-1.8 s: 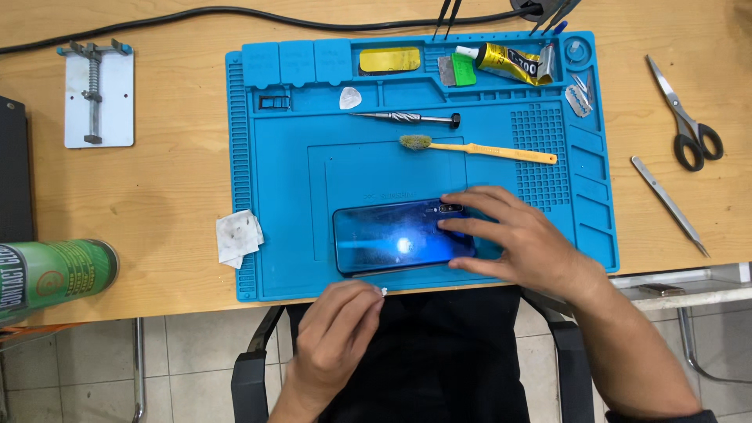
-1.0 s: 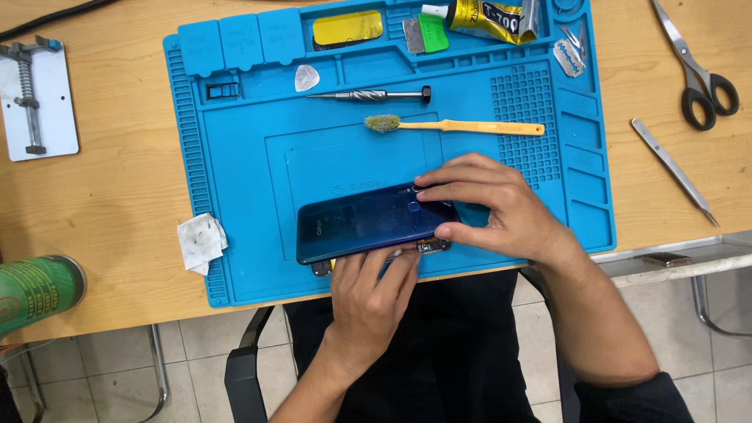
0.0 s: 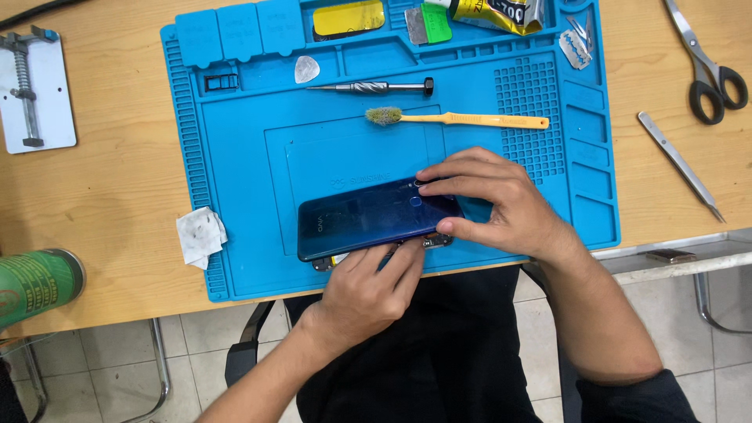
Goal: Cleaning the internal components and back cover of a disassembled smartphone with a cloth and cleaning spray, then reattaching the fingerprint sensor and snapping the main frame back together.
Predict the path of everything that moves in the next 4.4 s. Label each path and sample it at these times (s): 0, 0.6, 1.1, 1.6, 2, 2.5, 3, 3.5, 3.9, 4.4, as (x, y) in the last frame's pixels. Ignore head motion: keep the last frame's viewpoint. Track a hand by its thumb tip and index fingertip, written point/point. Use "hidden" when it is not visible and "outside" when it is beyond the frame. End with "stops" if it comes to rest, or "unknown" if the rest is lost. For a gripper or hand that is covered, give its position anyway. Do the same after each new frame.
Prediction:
silver precision screwdriver: (372, 87) (372, 87) (372, 87) (372, 87) (372, 87) (372, 87) (372, 87) (372, 87) (370, 85) (398, 194)
left hand: (424, 261)/(425, 247) (409, 276)/(424, 245) (412, 279)/(425, 253) (417, 277)/(424, 245) (416, 277)/(427, 244) (413, 285)/(413, 256) (414, 303)/(420, 290) (289, 151)/(289, 154) (288, 143)/(283, 152) (297, 225)/(304, 216)
right hand: (435, 234)/(420, 196) (432, 229)/(421, 199) (432, 229)/(420, 200) (436, 233)/(420, 198) (437, 234)/(421, 197) (437, 236)/(421, 199) (435, 245)/(421, 201) (434, 246)/(429, 205) (407, 101)/(406, 91) (446, 203)/(433, 191)

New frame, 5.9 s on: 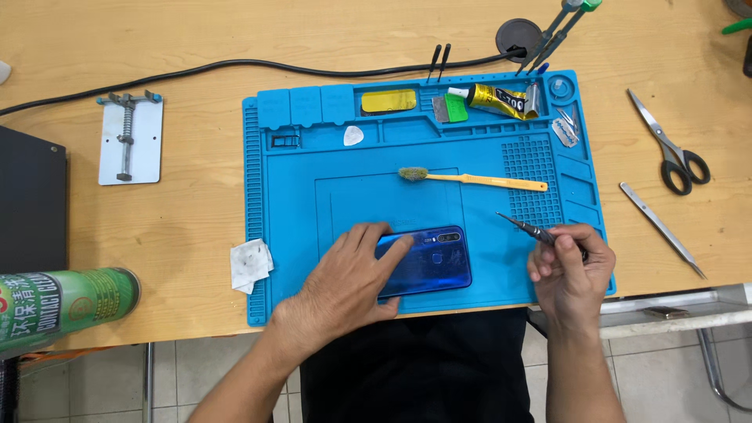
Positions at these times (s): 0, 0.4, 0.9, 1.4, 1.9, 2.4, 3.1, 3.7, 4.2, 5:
blue phone back cover: (407, 262) (401, 255) (399, 219) (400, 214) (399, 213) (394, 214) (391, 215) (398, 215) (397, 217) (410, 232)
silver precision screwdriver: (543, 235) (548, 235) (536, 242) (463, 234) (458, 231) hidden hidden (453, 242) (497, 187) (484, 207)
left hand: (392, 303)/(410, 241) (386, 295)/(411, 226) (386, 262)/(392, 210) (388, 254)/(392, 204) (388, 254)/(391, 204) (386, 256)/(389, 206) (387, 257)/(391, 206) (388, 255)/(391, 203) (382, 260)/(398, 217) (402, 254)/(402, 222)
right hand: (565, 239)/(551, 238) (570, 242)/(559, 239) (559, 252)/(564, 250) (489, 237)/(491, 240) (483, 235)/(482, 238) (474, 244)/(442, 242) (430, 238)/(446, 238) (481, 264)/(461, 243) (512, 209)/(503, 195) (448, 236)/(431, 219)

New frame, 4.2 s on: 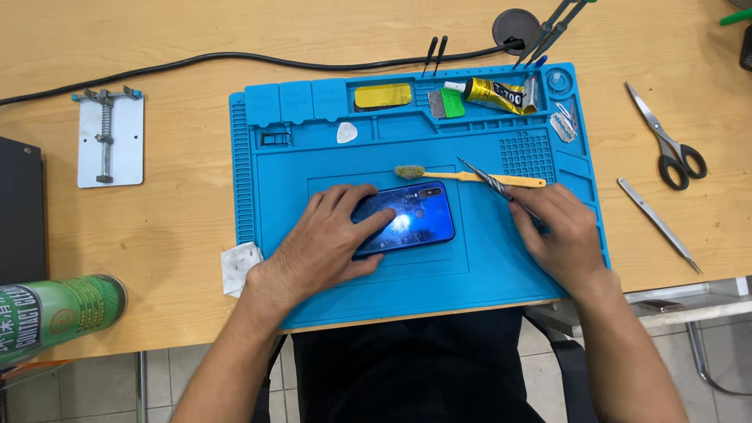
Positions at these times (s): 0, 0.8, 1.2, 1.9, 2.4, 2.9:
blue phone back cover: (394, 217) (408, 234) (414, 256) (409, 277) (403, 320) (384, 325)
silver precision screwdriver: (496, 186) (484, 209) stops
left hand: (379, 262)/(395, 218) (399, 256)/(399, 225) (410, 269)/(403, 254) (418, 293)/(420, 264) (408, 340)/(400, 276) (368, 342)/(384, 301)
right hand: (512, 208)/(502, 194) (447, 238)/(429, 220) (454, 270)/(441, 245) (434, 301)/(424, 272) (412, 338)/(402, 306) (412, 348)/(389, 306)

